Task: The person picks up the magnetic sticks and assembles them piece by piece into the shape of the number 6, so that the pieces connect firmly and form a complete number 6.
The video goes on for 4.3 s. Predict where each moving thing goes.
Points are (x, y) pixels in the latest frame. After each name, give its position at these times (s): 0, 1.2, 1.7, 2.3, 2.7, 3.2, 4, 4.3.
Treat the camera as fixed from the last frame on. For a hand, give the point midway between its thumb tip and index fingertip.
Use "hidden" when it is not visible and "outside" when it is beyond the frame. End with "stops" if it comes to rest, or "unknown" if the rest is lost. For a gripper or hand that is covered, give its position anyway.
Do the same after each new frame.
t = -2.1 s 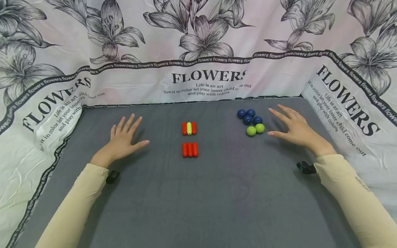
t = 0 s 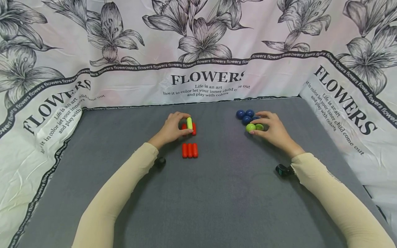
lime green magnetic stick: (189, 123) (211, 126) (215, 131) (217, 135) (218, 138) (219, 143) stops
lime green ball: (251, 128) (231, 127) (230, 131) (228, 135) (230, 138) (230, 142) stops
left hand: (195, 124) (214, 128) (218, 132) (220, 136) (222, 139) (222, 144) stops
right hand: (254, 129) (233, 126) (232, 131) (230, 135) (232, 136) (232, 141) stops

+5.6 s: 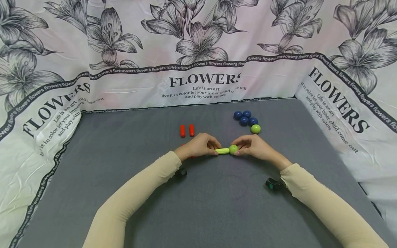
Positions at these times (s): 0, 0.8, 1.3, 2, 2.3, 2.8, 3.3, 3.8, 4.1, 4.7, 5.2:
lime green magnetic stick: (222, 151) (223, 153) (226, 155) (226, 155) (226, 155) (226, 155) (227, 154) (226, 153) (224, 150) (221, 143) (219, 141)
lime green ball: (234, 149) (235, 151) (238, 152) (238, 152) (238, 153) (239, 152) (238, 152) (237, 152) (236, 149) (232, 143) (231, 141)
lime green ball: (256, 129) (256, 129) (256, 129) (256, 129) (256, 129) (254, 128) (247, 126) (222, 129) (210, 135) (206, 139) (205, 139)
left hand: (223, 151) (235, 129) (253, 123) (259, 126) (259, 128) (257, 127) (250, 125) (226, 130) (215, 135) (210, 140) (209, 139)
right hand: (236, 149) (237, 150) (240, 151) (240, 151) (241, 151) (240, 151) (240, 151) (239, 151) (238, 148) (235, 142) (234, 141)

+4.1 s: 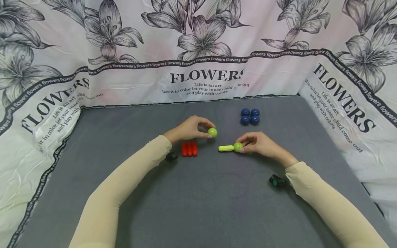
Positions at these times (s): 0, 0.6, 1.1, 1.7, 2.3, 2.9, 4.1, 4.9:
lime green magnetic stick: (226, 148) (222, 141) (221, 140) stops
lime green ball: (238, 147) (234, 142) (233, 140) stops
right hand: (240, 147) (237, 141) (236, 139) (235, 137) stops

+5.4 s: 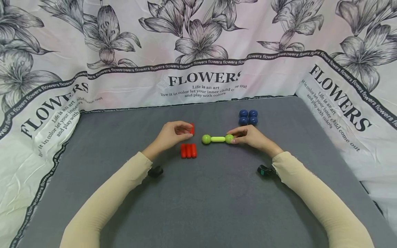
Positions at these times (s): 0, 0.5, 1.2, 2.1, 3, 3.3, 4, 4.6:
red magnetic stick: (184, 152) (184, 152) (183, 151) (182, 150) (187, 147) (194, 144) (204, 146) (207, 148)
left hand: (196, 132) (186, 146) (187, 149) (186, 149) (191, 145) (198, 143) (208, 143) (209, 148)

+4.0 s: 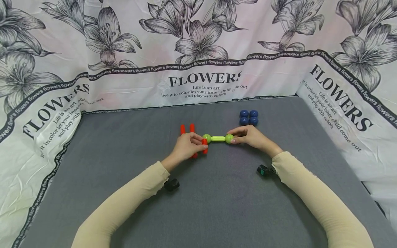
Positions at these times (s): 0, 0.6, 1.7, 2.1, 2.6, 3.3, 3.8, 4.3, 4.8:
left hand: (208, 144) (209, 148) (211, 153) (211, 153) (212, 153) (212, 153) (212, 151) stops
right hand: (232, 137) (232, 137) (232, 137) (232, 136) (232, 135) (232, 135) (237, 127) (247, 119) (246, 121)

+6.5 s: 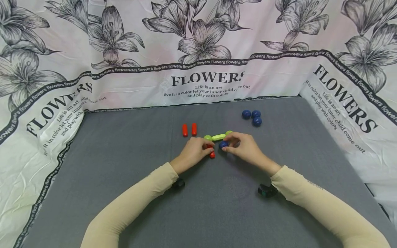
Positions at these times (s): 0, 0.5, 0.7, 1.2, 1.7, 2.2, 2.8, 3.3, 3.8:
dark blue ball: (223, 146) (218, 157) (216, 158) (213, 158) stops
left hand: (217, 148) (217, 147) (217, 146) (216, 144) (216, 144) (216, 143) (209, 137) (196, 144) (194, 148)
right hand: (226, 145) (221, 157) (219, 157) (216, 157) stops

